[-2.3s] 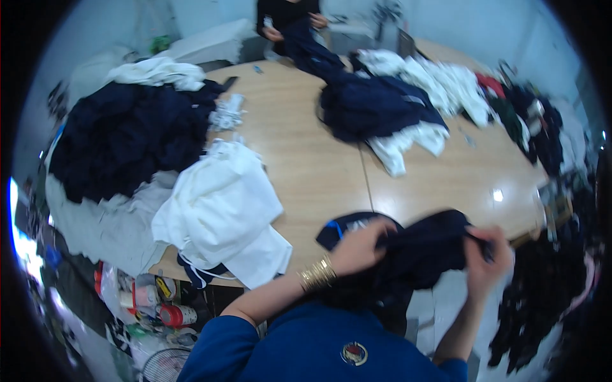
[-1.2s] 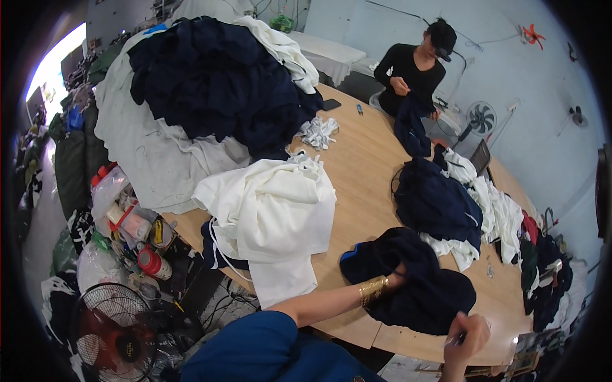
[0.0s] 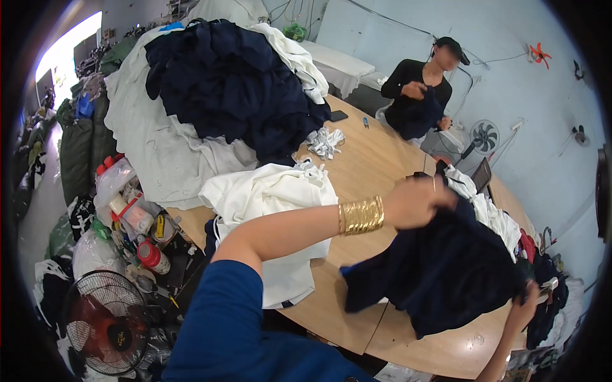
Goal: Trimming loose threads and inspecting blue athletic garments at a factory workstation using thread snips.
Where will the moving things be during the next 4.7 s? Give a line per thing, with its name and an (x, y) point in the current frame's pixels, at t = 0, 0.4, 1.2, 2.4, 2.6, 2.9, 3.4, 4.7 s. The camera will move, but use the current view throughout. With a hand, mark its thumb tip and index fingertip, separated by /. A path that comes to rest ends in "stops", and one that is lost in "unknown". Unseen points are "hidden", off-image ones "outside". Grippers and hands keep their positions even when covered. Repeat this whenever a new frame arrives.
navy shorts with light blue stripe: (442, 270) (426, 325) outside outside hidden hidden outside outside
blue-handled thread snips: (526, 355) hidden outside hidden hidden hidden hidden (414, 245)
left hand: (415, 216)/(427, 216) (419, 271)/(433, 266) (369, 319)/(386, 315) (372, 316)/(387, 313) unknown
right hand: (519, 297)/(526, 285) (524, 380)/(528, 371) outside unknown

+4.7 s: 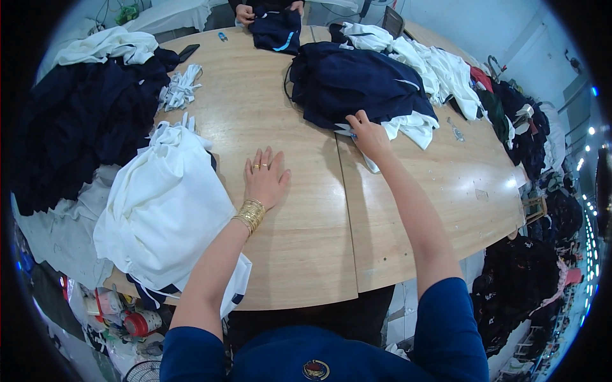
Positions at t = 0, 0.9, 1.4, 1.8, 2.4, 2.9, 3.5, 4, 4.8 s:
navy shorts with white stripe: (359, 84) (359, 77) (336, 184) (329, 218) (333, 231) (321, 232) (350, 247) (375, 255) (357, 247)
blue-handled thread snips: (347, 132) (401, 32) (333, 305) (378, 303) (383, 302) (370, 279) (457, 267) (448, 262) (438, 258)
small white bundled drawstring: hidden hidden hidden hidden hidden hidden hidden (373, 252) (321, 136)
left hand: (286, 172)/(278, 152) (288, 175)/(280, 155) (283, 174)/(277, 154) (262, 157)/(267, 143) (341, 220)/(339, 214) (326, 290)/(330, 280) (306, 213)/(316, 215) (319, 161)/(320, 157) (327, 151)/(323, 148)
right hand: (356, 133)/(350, 120) (388, 32)/(391, 31) (341, 303)/(334, 295) (374, 308)/(373, 300) (379, 303)/(379, 293) (358, 276)/(363, 267) (449, 258)/(449, 264) (478, 243)/(476, 248) (434, 256)/(435, 253)

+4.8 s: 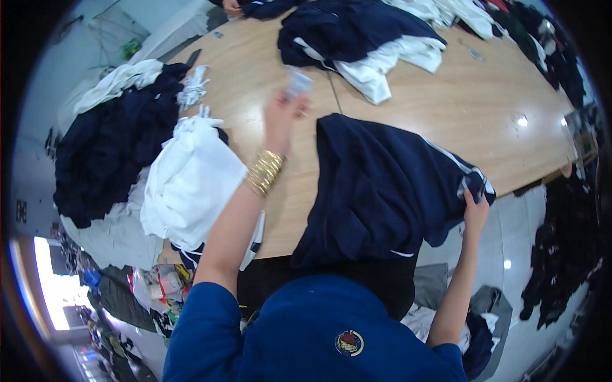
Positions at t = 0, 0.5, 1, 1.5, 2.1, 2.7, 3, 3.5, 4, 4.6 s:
navy shorts with white stripe: (382, 186) (379, 187) (393, 188) (327, 51) (349, 153) (337, 153) (336, 151) (343, 145) (347, 148) (330, 145)
blue-handled thread snips: (474, 189) (475, 192) (531, 198) (565, 140) (468, 194) (364, 242) (391, 236) (450, 165) (443, 147) (426, 151)
left hand: (303, 93)/(301, 92) (329, 167)/(323, 170) (310, 85)/(325, 86) (183, 83)/(197, 67) (247, 190)/(246, 178) (362, 192)/(367, 188) (352, 184)/(365, 191) (378, 164)/(379, 150) (328, 112)/(334, 113) (381, 174)/(377, 163)
right hand: (468, 187)/(470, 184) (465, 184)/(467, 198) (525, 186)/(524, 184) (551, 126)/(548, 123) (456, 194)/(458, 200) (373, 241)/(367, 231) (384, 234)/(384, 226) (432, 164)/(436, 161) (429, 146)/(427, 148) (410, 156)/(406, 159)

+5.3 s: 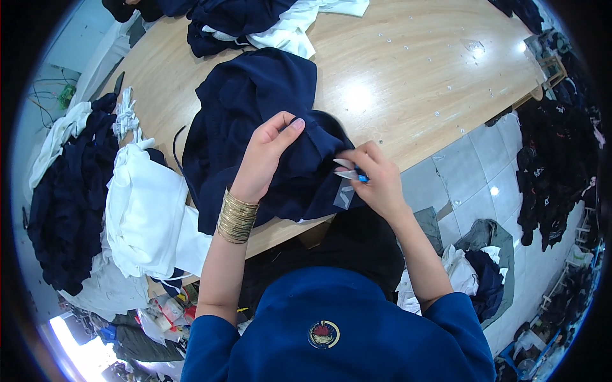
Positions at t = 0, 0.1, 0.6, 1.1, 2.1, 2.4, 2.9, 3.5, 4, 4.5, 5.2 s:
navy shorts with white stripe: (263, 134) (267, 135) (264, 136) (265, 141) (287, 145) (284, 153) (276, 155) (303, 154) (291, 159) (272, 171) (271, 173)
blue-handled thread snips: (351, 172) (393, 162) (384, 136) (399, 135) (479, 131) (436, 140) (413, 156) (454, 175) (449, 174) (382, 206) (307, 226)
left hand: (301, 124)/(306, 131) (305, 131)/(310, 134) (315, 155)/(324, 149) (309, 158)/(318, 155) (250, 172)/(245, 156) (213, 198)/(213, 191) (238, 222)/(233, 218) (230, 226)/(233, 218) (248, 206)/(243, 204) (264, 235)/(264, 226) (274, 243)/(267, 240)
right hand: (346, 163)/(350, 159) (369, 156)/(372, 155) (356, 148)/(356, 137) (372, 144)/(366, 145) (449, 127)/(449, 118) (421, 138)/(422, 132) (404, 156)/(407, 148) (435, 187)/(440, 171) (433, 185)/(436, 170) (369, 213)/(373, 183) (306, 233)/(306, 210)

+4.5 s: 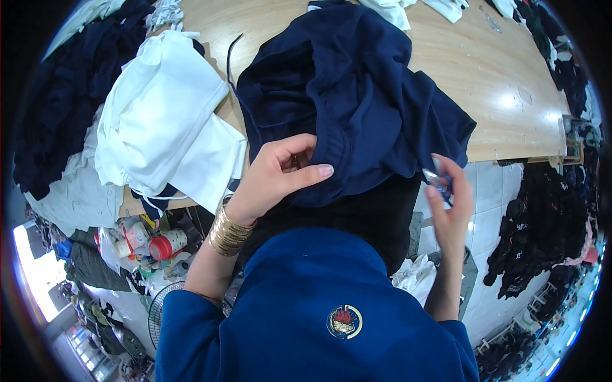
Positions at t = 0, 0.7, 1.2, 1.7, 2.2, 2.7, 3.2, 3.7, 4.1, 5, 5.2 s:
blue-handled thread snips: (440, 183) (380, 173) (381, 179) (384, 182) (391, 184) (389, 185) (391, 188) (388, 192) (438, 164) (507, 119) (458, 43)
left hand: (328, 168)/(323, 159) (338, 180)/(323, 175) (341, 178)/(329, 176) (345, 173)/(337, 168) (350, 173)/(345, 167) (351, 175)/(345, 169) (351, 170)/(344, 171) (353, 165)/(341, 175) (355, 166)/(342, 178) (263, 145)/(270, 127) (309, 96)/(300, 89)
right hand: (425, 186)/(440, 160) (376, 181)/(387, 157) (374, 188)/(383, 164) (371, 192)/(387, 168) (378, 189)/(398, 177) (377, 191)/(396, 179) (378, 193)/(397, 181) (376, 199)/(396, 185) unknown

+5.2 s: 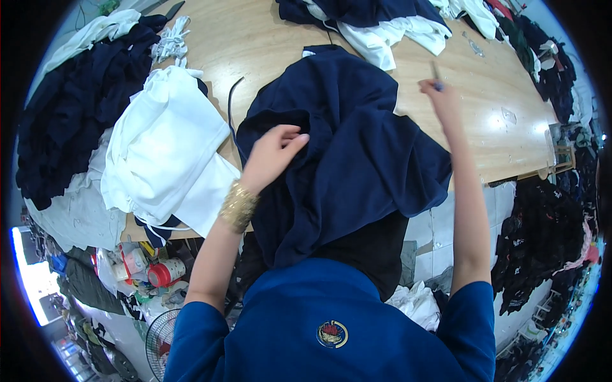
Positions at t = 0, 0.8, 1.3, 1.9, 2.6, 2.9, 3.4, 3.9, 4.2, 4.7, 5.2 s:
navy shorts with white stripe: (339, 153) (344, 157) (353, 158) (340, 161) (355, 166) (348, 170) (354, 170) (354, 170) (348, 166) (342, 164) (343, 164)
blue-handled thread snips: (437, 78) (458, 211) (457, 177) (357, 209) (432, 181) (404, 170) (448, 189) (451, 190) (420, 181) (403, 179) (399, 178)
left hand: (303, 141)/(294, 133) (216, 169)/(214, 146) (213, 166)/(212, 145) (264, 138)/(266, 111) (367, 99)/(374, 110) (368, 105)/(378, 117) (367, 110)/(377, 118) (370, 124)/(378, 128) (362, 124)/(373, 128) (372, 134)/(369, 116) (376, 156)/(360, 113)
right hand: (420, 85)/(420, 88) (444, 207)/(444, 206) (449, 175)/(453, 177) (362, 213)/(359, 195) (413, 177)/(415, 183) (401, 172)/(417, 172) (433, 187)/(433, 181) (436, 187)/(435, 177) (405, 171)/(410, 165) (384, 169)/(388, 163) (386, 175)/(398, 169)

